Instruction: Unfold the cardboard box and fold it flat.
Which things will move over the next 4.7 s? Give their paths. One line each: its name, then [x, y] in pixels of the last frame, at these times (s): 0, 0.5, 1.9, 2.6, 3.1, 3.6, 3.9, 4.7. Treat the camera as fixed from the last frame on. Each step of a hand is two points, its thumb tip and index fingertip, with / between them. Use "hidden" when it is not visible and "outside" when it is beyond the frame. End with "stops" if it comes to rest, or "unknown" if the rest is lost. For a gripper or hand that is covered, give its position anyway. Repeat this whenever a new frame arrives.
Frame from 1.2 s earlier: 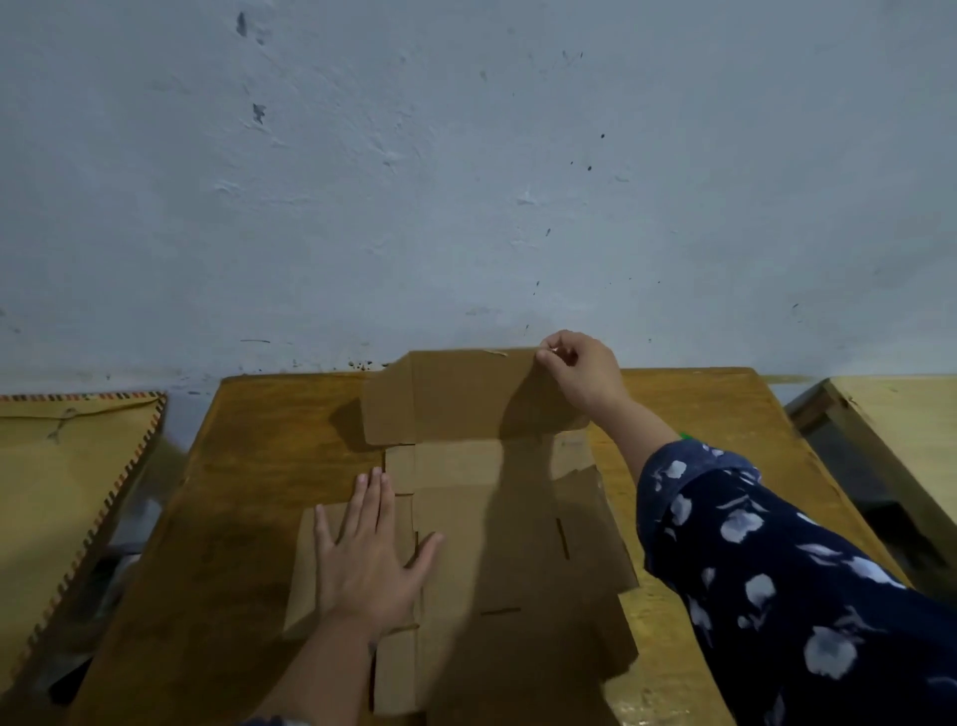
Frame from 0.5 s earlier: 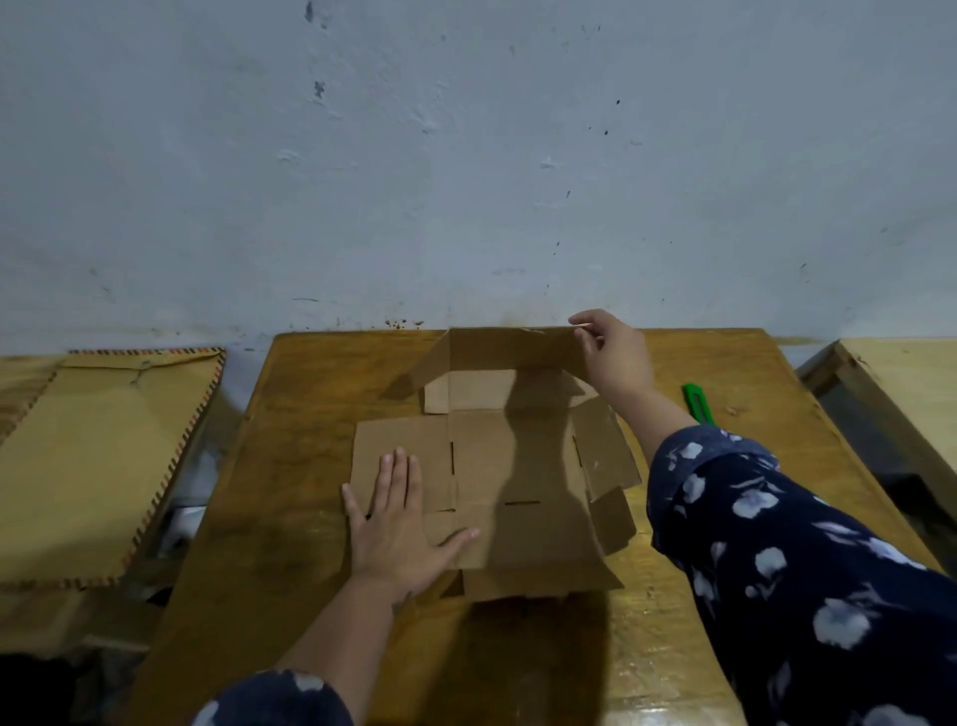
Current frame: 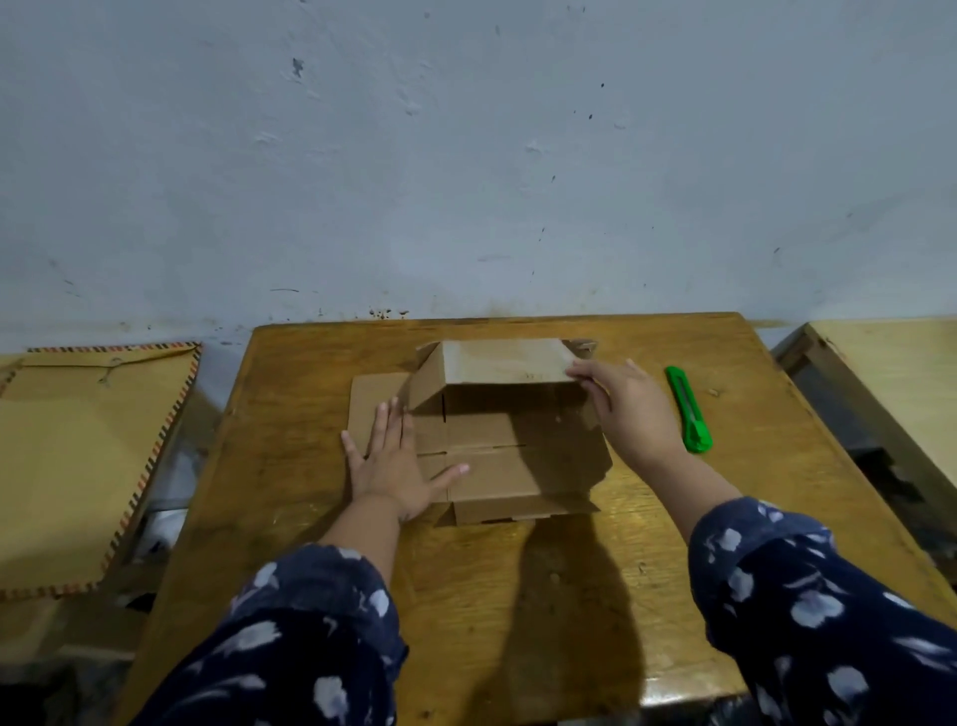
brown cardboard box: [493, 427] [500, 430] [491, 435] [466, 436] [467, 437] [466, 437] [475, 437] [513, 427]
left hand: [469, 462]/[408, 405] [445, 394]/[418, 349] [470, 444]/[458, 403] [469, 444]/[455, 401] [465, 443]/[453, 401] [378, 460]/[325, 423] [388, 441]/[368, 401] [496, 411]/[475, 379]
right hand: [589, 380]/[571, 369] [580, 454]/[564, 439] [569, 449]/[631, 400] [491, 449]/[523, 398] [491, 449]/[522, 399] [492, 452]/[520, 399] [493, 451]/[524, 397] [537, 428]/[546, 386]

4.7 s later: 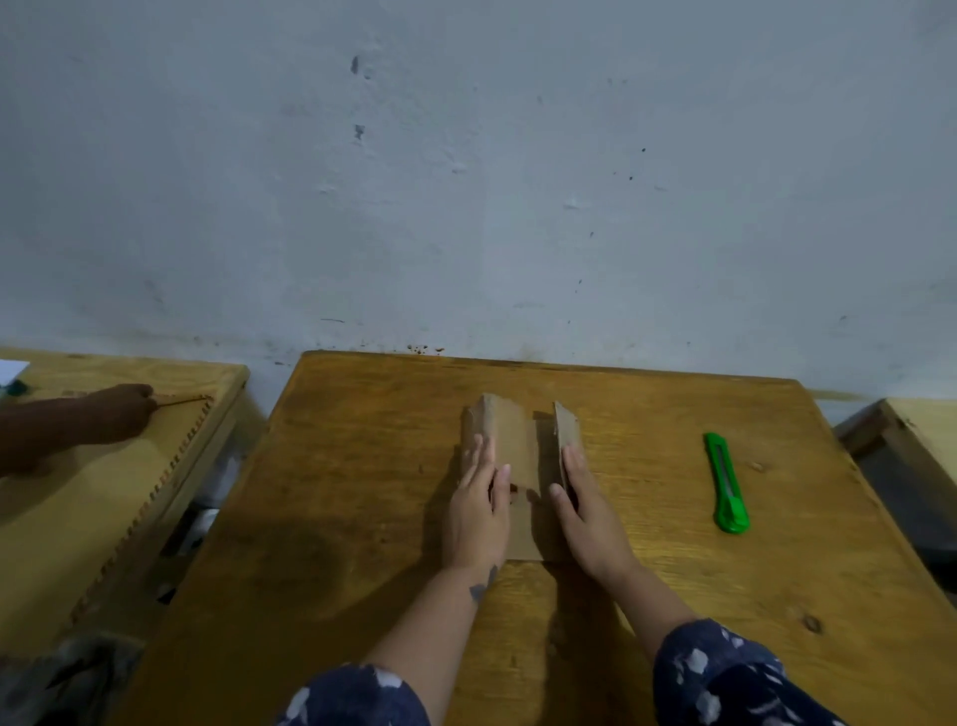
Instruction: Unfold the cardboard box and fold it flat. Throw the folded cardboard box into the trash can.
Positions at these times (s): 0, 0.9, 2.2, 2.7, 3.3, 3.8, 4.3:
brown cardboard box: [525, 479] [534, 470] [548, 591] outside outside outside outside
left hand: [506, 461]/[492, 425] [535, 508]/[522, 473] [516, 578]/[514, 533] outside outside outside outside
right hand: [550, 483]/[566, 439] [549, 503]/[557, 458] [595, 613]/[611, 569] outside outside outside outside

